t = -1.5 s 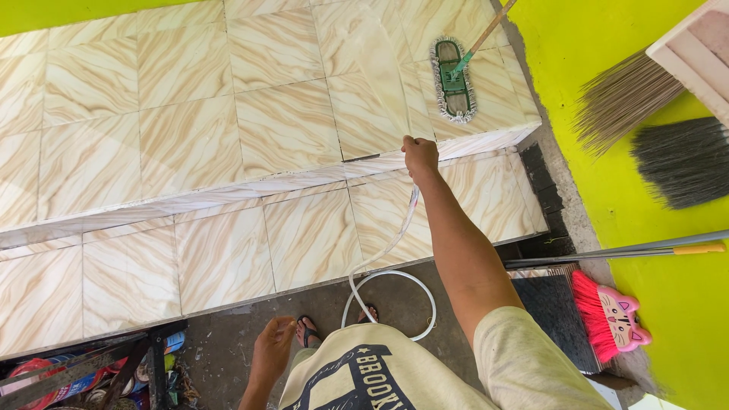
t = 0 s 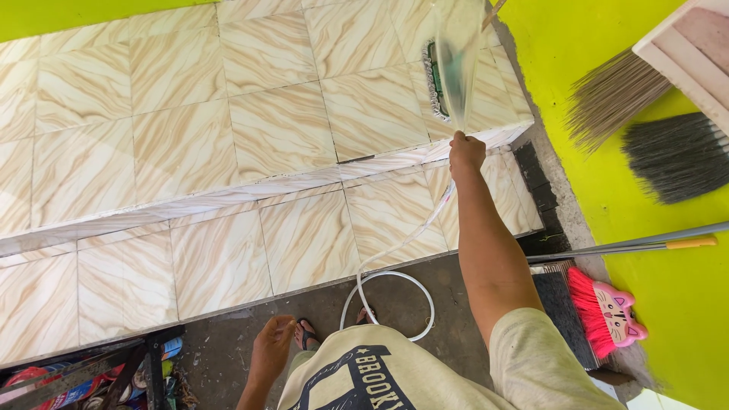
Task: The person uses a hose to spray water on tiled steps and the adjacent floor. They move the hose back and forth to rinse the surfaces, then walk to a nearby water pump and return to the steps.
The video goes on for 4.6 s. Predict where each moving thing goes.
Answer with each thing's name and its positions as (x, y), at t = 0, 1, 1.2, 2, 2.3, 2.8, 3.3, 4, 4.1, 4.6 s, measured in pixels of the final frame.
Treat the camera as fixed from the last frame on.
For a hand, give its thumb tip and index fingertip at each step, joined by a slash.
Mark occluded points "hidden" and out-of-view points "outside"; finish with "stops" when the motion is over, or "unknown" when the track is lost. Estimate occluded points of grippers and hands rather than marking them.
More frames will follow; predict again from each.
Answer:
white garden hose: (387, 252) (365, 260) (363, 261) (350, 265) (346, 268) (334, 283) (328, 294) (293, 302) (286, 305) (250, 308)
left hand: (293, 322)/(296, 322) (288, 332)/(292, 332) (287, 332)/(290, 332) (282, 333)/(285, 333) (280, 334)/(286, 334) (284, 333)/(288, 332) (282, 332)/(286, 331) (247, 345)/(253, 343) (240, 347)/(247, 346) (209, 360)/(217, 358)
right hand: (460, 138)/(451, 147) (393, 141)/(388, 150) (384, 140)/(381, 150) (354, 143)/(351, 153) (340, 148)/(339, 157) (324, 173)/(326, 183) (287, 198)/(295, 209) (248, 196)/(255, 208) (238, 198)/(245, 209) (198, 213)/(207, 227)

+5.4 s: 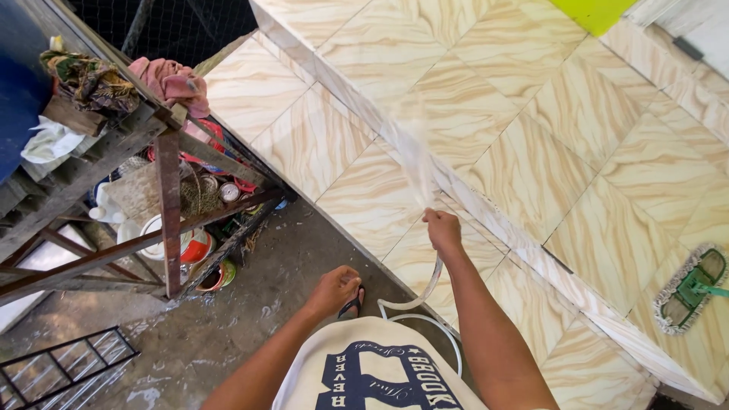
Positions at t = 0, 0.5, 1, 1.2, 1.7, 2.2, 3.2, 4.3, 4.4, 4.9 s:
white garden hose: (408, 305) (398, 317) (410, 346) (415, 370) (445, 407) outside (440, 392) (391, 351) (370, 355) (358, 388)
left hand: (358, 280)/(357, 277) (351, 285)/(351, 280) (380, 278)/(377, 275) (409, 285)/(405, 281) (455, 348)/(445, 345) (467, 380)/(460, 376) (457, 339)/(447, 333) (297, 217)/(297, 225) (287, 231)/(284, 238) (315, 305)/(314, 309)
right hand: (426, 212)/(423, 221) (387, 234)/(385, 244) (465, 315)/(453, 319) (507, 377)/(494, 372) outside outside (470, 379)/(454, 380) (350, 294)/(344, 308) (369, 297)/(361, 309) (444, 355)/(432, 358)

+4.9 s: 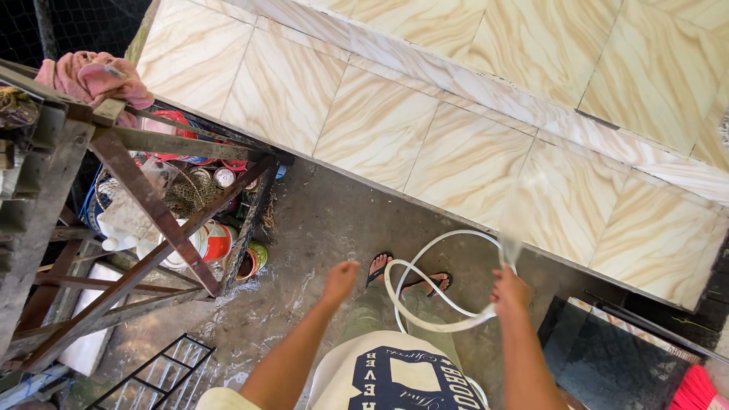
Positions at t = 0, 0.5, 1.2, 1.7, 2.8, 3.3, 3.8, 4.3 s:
white garden hose: (427, 323) (424, 247) (419, 290) (458, 303) (452, 368) (436, 341) (429, 360) (451, 392)
left hand: (357, 262)/(357, 266) (386, 258)/(392, 262) (411, 301)/(405, 317) (440, 335)/(431, 343) (437, 395)/(421, 381) (415, 352)/(408, 341) (417, 364)/(408, 348) (423, 368)/(410, 361)
right hand: (504, 266)/(493, 273) (355, 207)/(355, 219) (423, 185)/(416, 187) (532, 233)/(534, 255) (473, 408)/(463, 404) outside outside outside

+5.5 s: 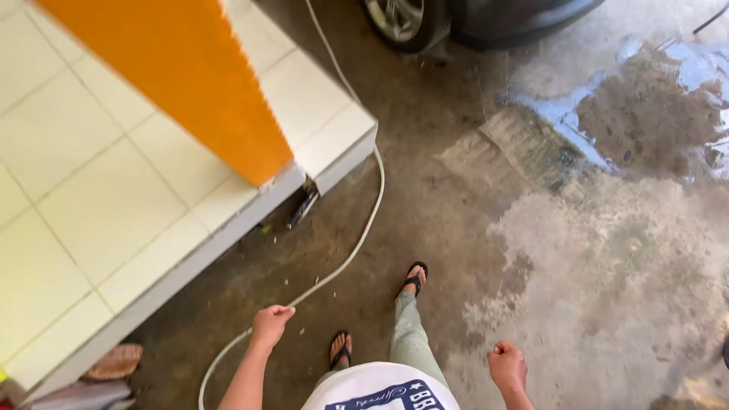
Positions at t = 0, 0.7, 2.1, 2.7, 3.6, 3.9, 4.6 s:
left hand: (291, 309)/(292, 316) (376, 144)/(375, 150) outside outside outside outside outside
right hand: (497, 357)/(500, 359) (442, 128)/(439, 121) outside outside outside outside outside

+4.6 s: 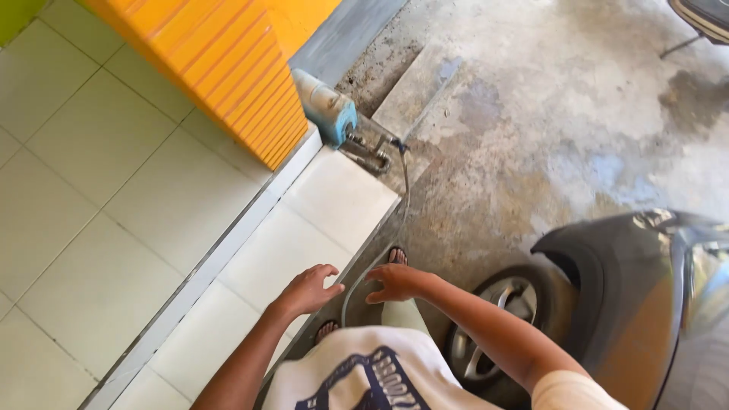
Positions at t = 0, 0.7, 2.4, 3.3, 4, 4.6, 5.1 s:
left hand: (340, 290)/(335, 276) (362, 154)/(350, 129) outside outside outside outside outside
right hand: (369, 300)/(363, 282) (411, 164)/(406, 155) outside outside outside outside outside

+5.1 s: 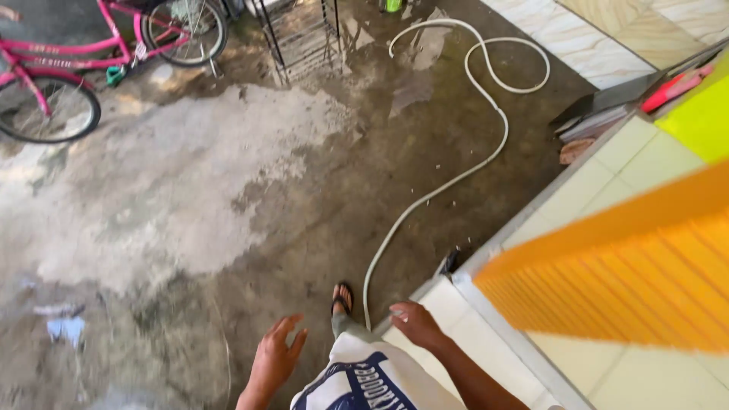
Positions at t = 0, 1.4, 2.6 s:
left hand: (305, 333)/(301, 317) outside outside
right hand: (390, 318)/(390, 308) (469, 21)/(480, 25) outside

